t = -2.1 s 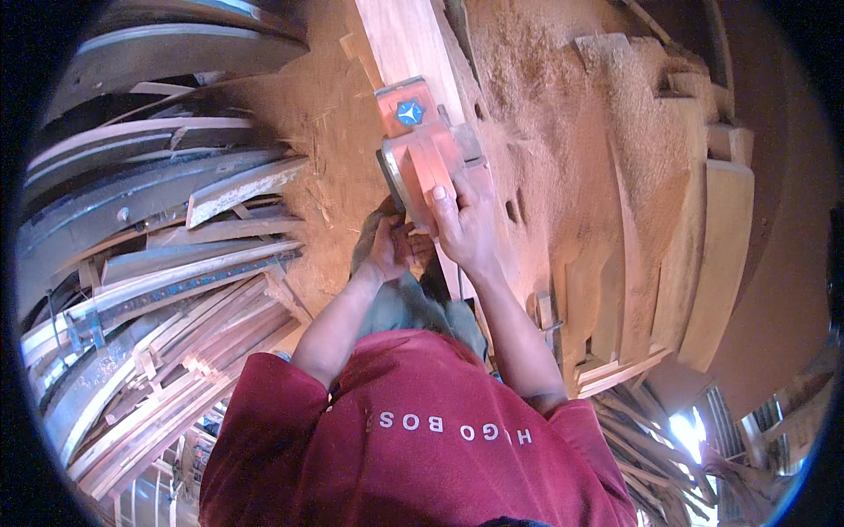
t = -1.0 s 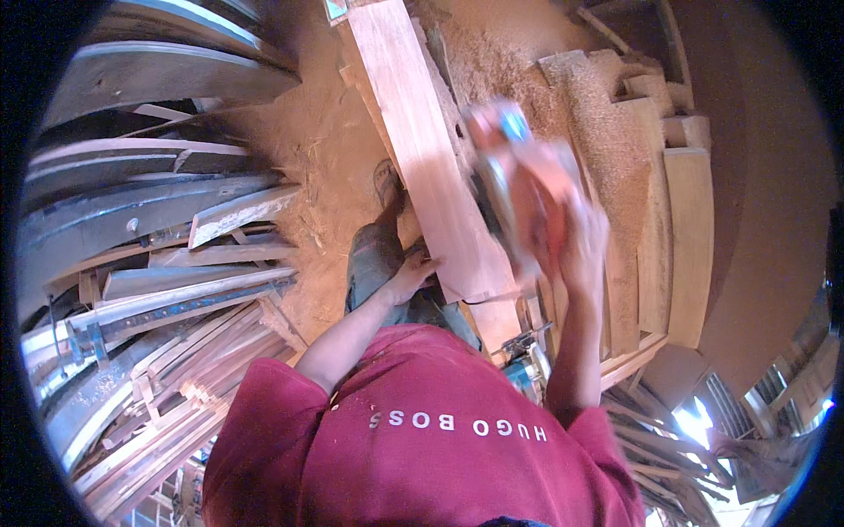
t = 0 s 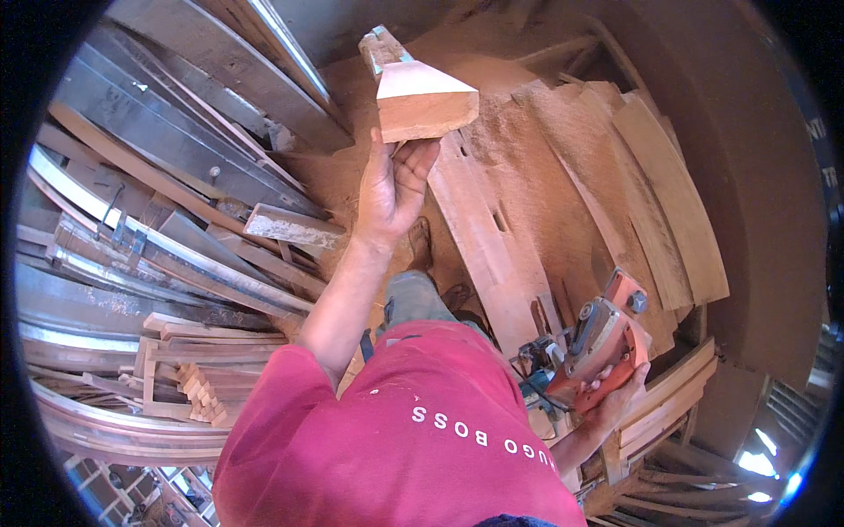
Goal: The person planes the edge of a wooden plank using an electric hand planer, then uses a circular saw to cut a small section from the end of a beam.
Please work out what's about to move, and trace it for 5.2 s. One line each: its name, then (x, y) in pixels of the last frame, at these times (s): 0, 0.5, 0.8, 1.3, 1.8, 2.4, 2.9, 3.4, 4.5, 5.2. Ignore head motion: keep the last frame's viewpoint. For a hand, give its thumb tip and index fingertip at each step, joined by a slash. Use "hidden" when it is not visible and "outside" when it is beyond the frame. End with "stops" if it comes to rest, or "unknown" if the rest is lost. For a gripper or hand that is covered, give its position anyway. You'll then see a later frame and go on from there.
orange electric hand planer: (604, 345) (595, 329) (578, 307) (581, 308) (585, 309) (582, 305) (512, 286) (509, 303) (493, 245) (500, 288)
pale wooden plank: (422, 95) (430, 96) (434, 100) (433, 102) (450, 103) (473, 178) (457, 196) (455, 205) (446, 193) (455, 209)
left hand: (372, 132)/(404, 117) (379, 134)/(412, 119) (386, 138)/(416, 122) (402, 137)/(434, 120) (410, 141)/(438, 126) (441, 196)/(458, 202) (440, 224)/(430, 217) (428, 172)/(420, 139) stops
right hand: (650, 364)/(625, 358) (643, 340)/(618, 334) (618, 318)/(602, 319) (624, 313)/(606, 321) (620, 314)/(606, 329) (600, 314)/(591, 328) (525, 300)/(519, 299) (520, 324)/(515, 326) (503, 257)/(504, 245) (510, 311)/(505, 314)

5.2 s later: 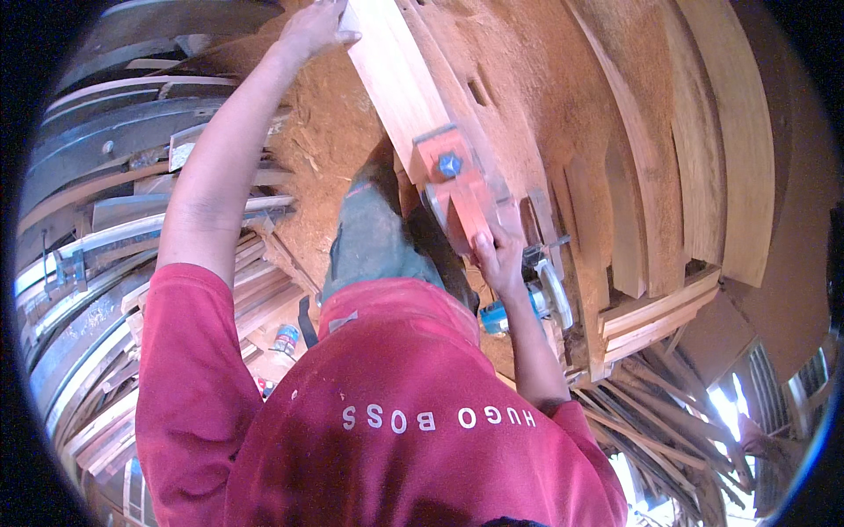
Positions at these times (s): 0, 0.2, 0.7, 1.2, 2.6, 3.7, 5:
orange electric hand planer: (460, 195) (439, 137) (434, 178) (400, 117) outside outside outside
pale wooden plank: (398, 76) (385, 53) (386, 67) (377, 33) (377, 44) (377, 51) (370, 48)
left hand: (349, 37)/(331, 1) (340, 32)/(331, 3) (334, 27)/(328, 12) (327, 15)/(328, 6) (383, 139)/(385, 116) (404, 165)/(399, 164) (398, 154)/(398, 151)
right hand: (472, 234)/(470, 227) (456, 154)/(455, 149) (443, 220)/(446, 199) (406, 136)/(411, 129) outside outside outside

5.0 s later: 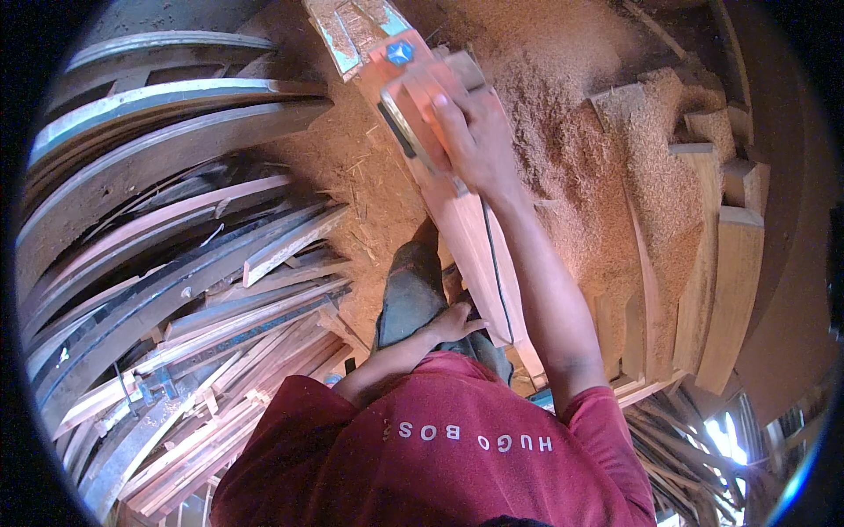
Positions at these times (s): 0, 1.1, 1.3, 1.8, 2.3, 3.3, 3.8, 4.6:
orange electric hand planer: (425, 105) (611, 388) (611, 391) (602, 398) (600, 391) (573, 383) (530, 361) (538, 360)
pale wooden plank: (462, 221) (489, 292) (504, 375) (517, 361) (521, 361) (480, 243) (475, 231) (490, 276)
left hand: (486, 324)/(481, 310) (486, 384)/(494, 353) (456, 483)/(498, 452) (474, 505)/(504, 467) (476, 504)/(509, 466) (481, 318)/(483, 309) (460, 310)/(466, 301) (490, 333)/(486, 319)
right hand: (440, 102)/(438, 90) (624, 400)/(618, 396) (619, 406)/(613, 400) (610, 411)/(607, 400) (607, 406)/(606, 393) (578, 400)/(573, 390) (538, 381)/(535, 368) (547, 382)/(543, 372)

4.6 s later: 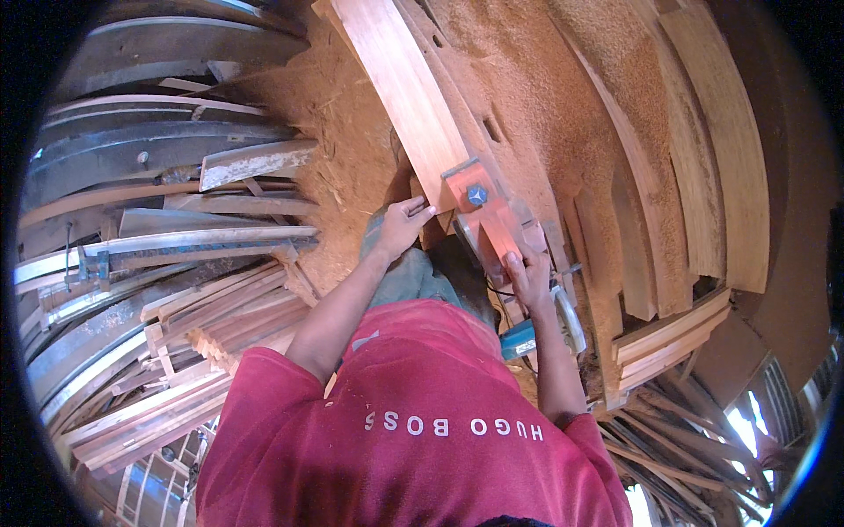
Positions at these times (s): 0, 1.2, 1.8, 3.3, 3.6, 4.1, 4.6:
orange electric hand planer: (492, 224) (388, 32) outside (381, 74) (349, 2) outside (560, 216)
pale wooden plank: (411, 99) (399, 83) (359, 14) outside outside outside outside
left hand: (433, 209)/(431, 200) (433, 214)/(431, 208) (435, 218)/(434, 219) (373, 145)/(415, 158) (381, 147)/(421, 174) (380, 145)/(401, 170) (399, 67)/(437, 62)
right hand: (508, 252)/(505, 252) (388, 21)/(394, 31) outside (383, 84)/(397, 76) outside outside (608, 256)/(577, 256)

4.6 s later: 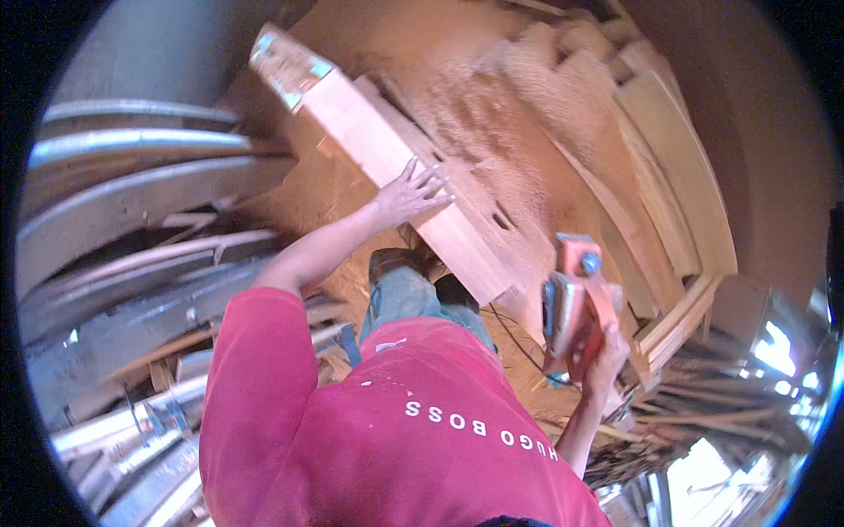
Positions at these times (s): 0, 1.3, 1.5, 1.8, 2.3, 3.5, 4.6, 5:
orange electric hand planer: (580, 308) (536, 433) (535, 435) (539, 434) (568, 430) (607, 368) (615, 369) (615, 369)
pale wooden plank: (402, 178) (454, 158) (452, 152) (450, 156) (464, 173) stops
left hand: (423, 201)/(454, 193) (439, 173)/(460, 163) (432, 160)/(453, 150) (424, 156)/(445, 145) (428, 167)/(454, 141) (476, 310)/(463, 289) (464, 346)/(445, 332) (464, 310)/(454, 303)
right hand: (614, 327)/(595, 327) (559, 450)/(551, 436) (557, 455)/(549, 443) (551, 464)/(544, 452) (569, 438)/(567, 439) (611, 383)/(615, 374) (584, 338)/(585, 323) (583, 340)/(589, 325)

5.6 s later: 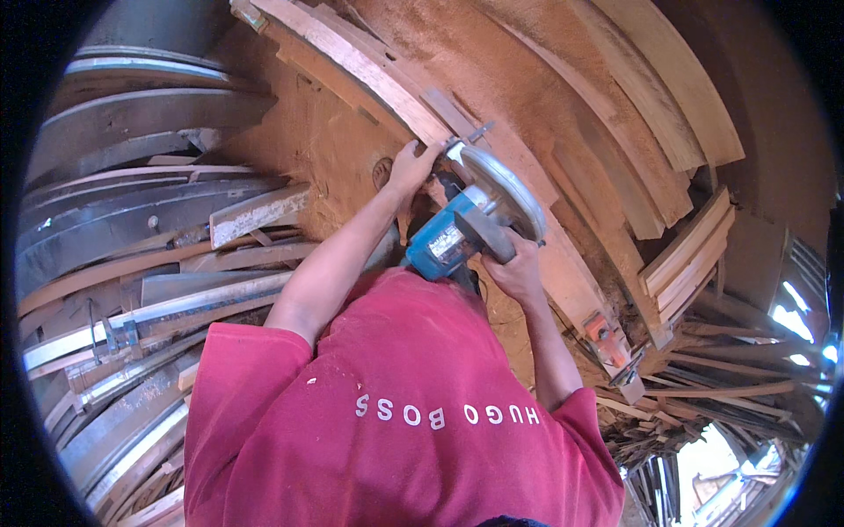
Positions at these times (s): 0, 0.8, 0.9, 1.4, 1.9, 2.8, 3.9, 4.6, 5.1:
blue circular saw: (475, 211) (469, 207) (469, 207) (468, 207) (464, 203) (454, 192) (448, 185) (444, 177) (438, 170)
left hand: (437, 145)/(421, 146) (431, 148)/(411, 138) (431, 148)/(412, 139) (430, 148)/(413, 145) (427, 142)/(424, 144) (415, 130)/(416, 135) (407, 122)/(405, 125) (402, 113)/(402, 117) (396, 106)/(397, 110)
right hand: (487, 255)/(490, 233) (479, 257)/(481, 233) (479, 256)/(481, 234) (480, 261)/(481, 240) (475, 257)/(477, 232) (465, 246)/(465, 227) (457, 243)/(457, 221) (449, 242)/(453, 213) (446, 236)/(448, 211)

